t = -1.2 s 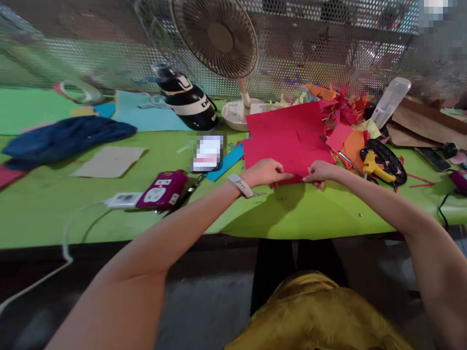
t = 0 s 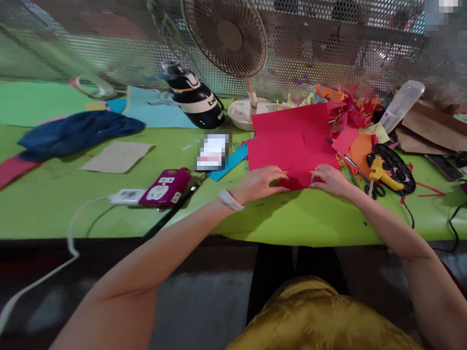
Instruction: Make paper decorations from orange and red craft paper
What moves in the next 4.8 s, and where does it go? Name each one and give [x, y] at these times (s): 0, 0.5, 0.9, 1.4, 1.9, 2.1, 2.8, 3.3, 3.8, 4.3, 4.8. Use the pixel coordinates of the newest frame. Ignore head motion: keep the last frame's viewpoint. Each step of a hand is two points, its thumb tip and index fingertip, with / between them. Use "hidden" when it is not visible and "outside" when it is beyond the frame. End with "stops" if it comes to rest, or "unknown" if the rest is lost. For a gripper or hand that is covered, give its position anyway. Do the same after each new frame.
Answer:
right hand: [310, 185]/[312, 184] [309, 185]/[310, 182] [304, 189]/[306, 186] [305, 184]/[308, 185] [305, 183]/[312, 184] [306, 183]/[312, 184] [306, 183]/[313, 184] [324, 170]/[328, 172] [297, 208]/[300, 181] [302, 209]/[304, 181] [310, 181]/[317, 174]

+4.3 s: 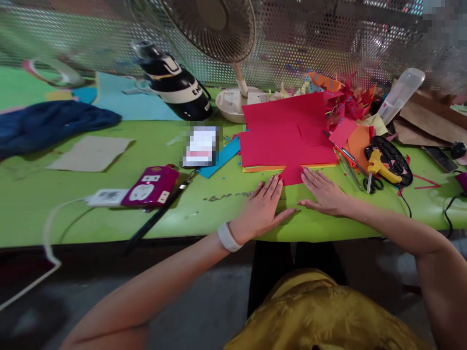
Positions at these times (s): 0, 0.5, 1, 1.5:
right hand: [300, 204]/[301, 175] [307, 175]/[314, 168] [293, 186]/[306, 187] [326, 177]/[338, 180]

